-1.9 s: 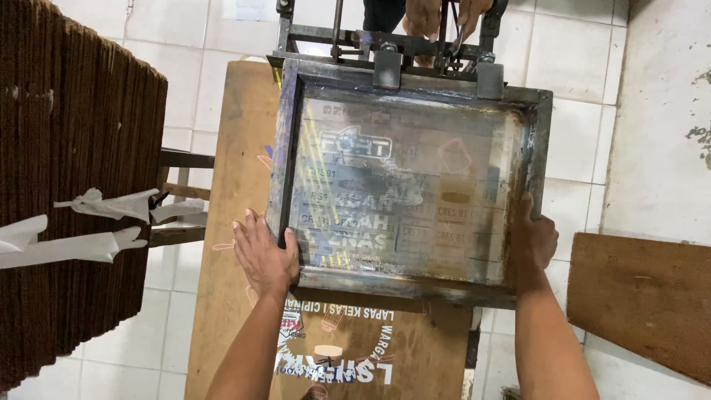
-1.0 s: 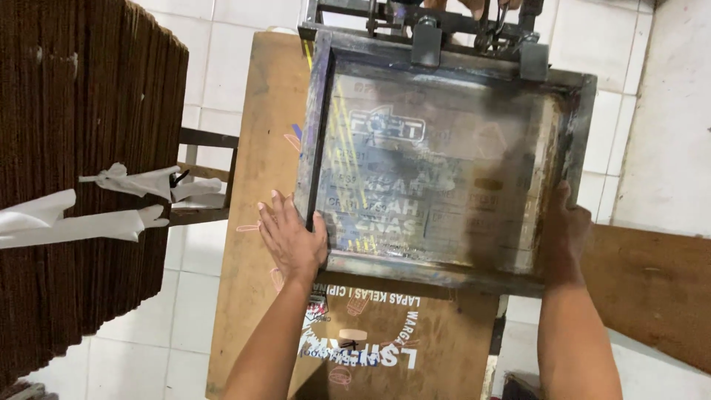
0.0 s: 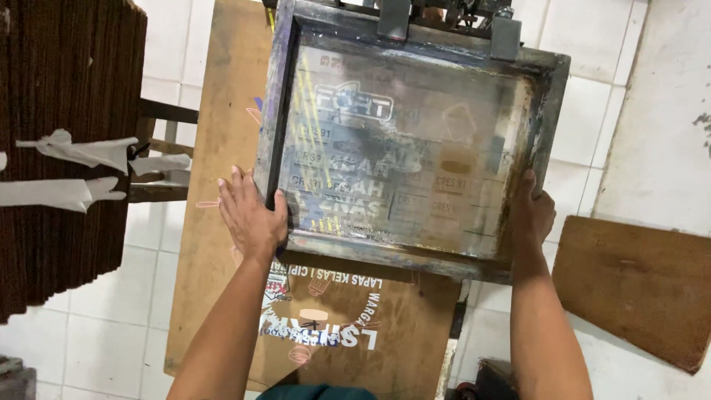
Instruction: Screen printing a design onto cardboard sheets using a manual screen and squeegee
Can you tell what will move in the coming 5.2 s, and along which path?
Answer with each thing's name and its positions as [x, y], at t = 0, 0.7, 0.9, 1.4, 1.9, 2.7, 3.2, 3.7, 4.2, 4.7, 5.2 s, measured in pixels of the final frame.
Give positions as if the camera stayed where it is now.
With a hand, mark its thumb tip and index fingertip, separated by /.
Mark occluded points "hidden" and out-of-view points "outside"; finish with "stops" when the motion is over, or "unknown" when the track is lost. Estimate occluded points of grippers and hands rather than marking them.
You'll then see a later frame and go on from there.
brown board with test prints: [332, 204] [332, 204] [332, 204] [332, 204] [332, 204] [332, 204] [332, 204] [332, 204] [324, 207] [319, 211] [322, 214]
left hand: [279, 196]/[250, 173] [280, 198]/[249, 172] [279, 198]/[247, 172] [366, 185]/[366, 147] [366, 164]/[357, 126] [371, 161]/[359, 120] [371, 160]/[359, 120] [371, 161]/[359, 122] [293, 163]/[289, 142] [195, 180]/[207, 196] [193, 178]/[202, 190]
right hand: [531, 172]/[523, 199] [517, 190]/[535, 193] [514, 212]/[529, 213] [514, 228]/[537, 224] [512, 258]/[528, 259] [502, 265]/[508, 261] [503, 269]/[513, 263] [503, 268]/[509, 266] [469, 295]/[465, 299] [454, 300]/[458, 308] [455, 303]/[461, 313]

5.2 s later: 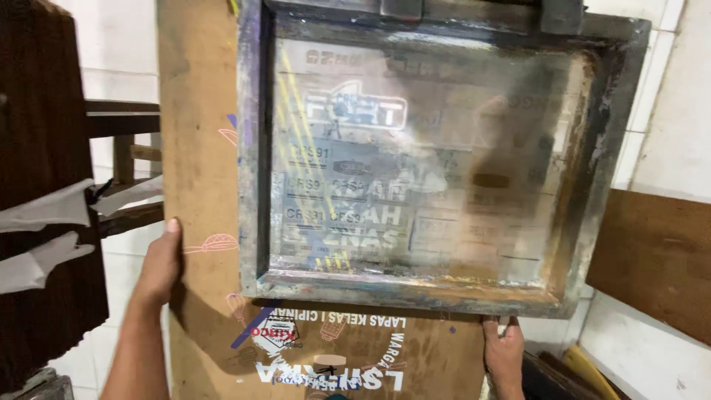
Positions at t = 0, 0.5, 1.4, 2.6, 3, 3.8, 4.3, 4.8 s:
brown board with test prints: [331, 224] [356, 228] [341, 215] [333, 222] [330, 231] [327, 235] [327, 228] [332, 230]
right hand: [491, 318]/[497, 328] [496, 315]/[507, 330] [592, 293]/[609, 276] [491, 322]/[494, 329] [493, 334]/[505, 327] unknown

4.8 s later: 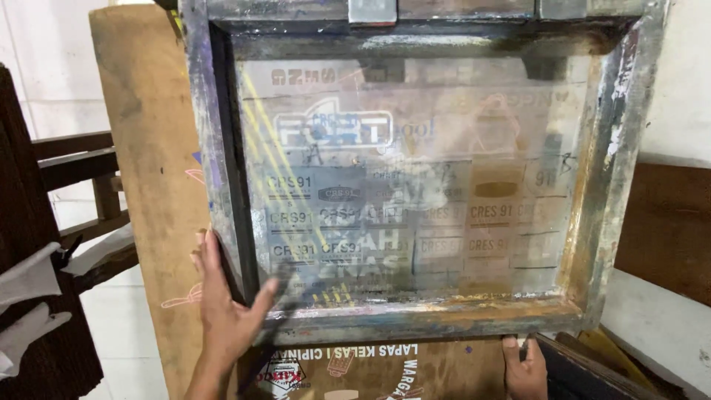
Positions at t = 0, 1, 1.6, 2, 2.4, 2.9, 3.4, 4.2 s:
left hand: [262, 280]/[200, 236] [251, 282]/[205, 242] [251, 282]/[208, 243] [250, 282]/[208, 243] [171, 239]/[171, 229] [162, 241]/[172, 228] stops
right hand: [509, 338]/[511, 341] [510, 343]/[516, 339] [511, 344]/[515, 345] [511, 344]/[516, 349] [510, 337]/[517, 356] [507, 333]/[516, 345] [510, 339]/[508, 335] [507, 338]/[508, 339]

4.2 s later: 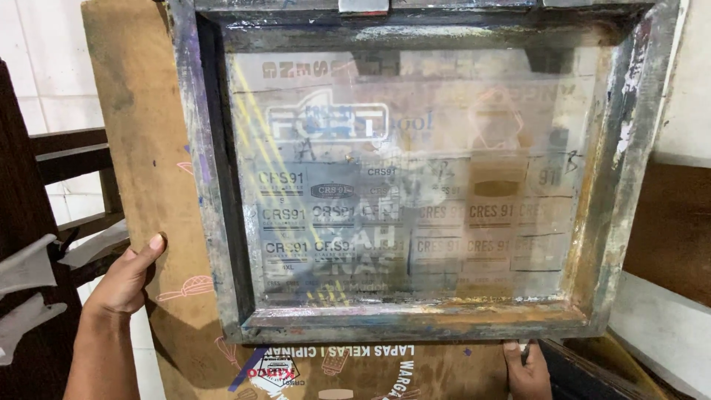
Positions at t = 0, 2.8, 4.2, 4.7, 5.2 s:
brown board with test prints: [320, 242] [333, 225] [331, 227] [323, 240] [318, 250]
left hand: [158, 238]/[169, 225] [191, 358]/[175, 380] [329, 306]/[305, 272] [403, 251]/[394, 199] [328, 269]/[321, 232]

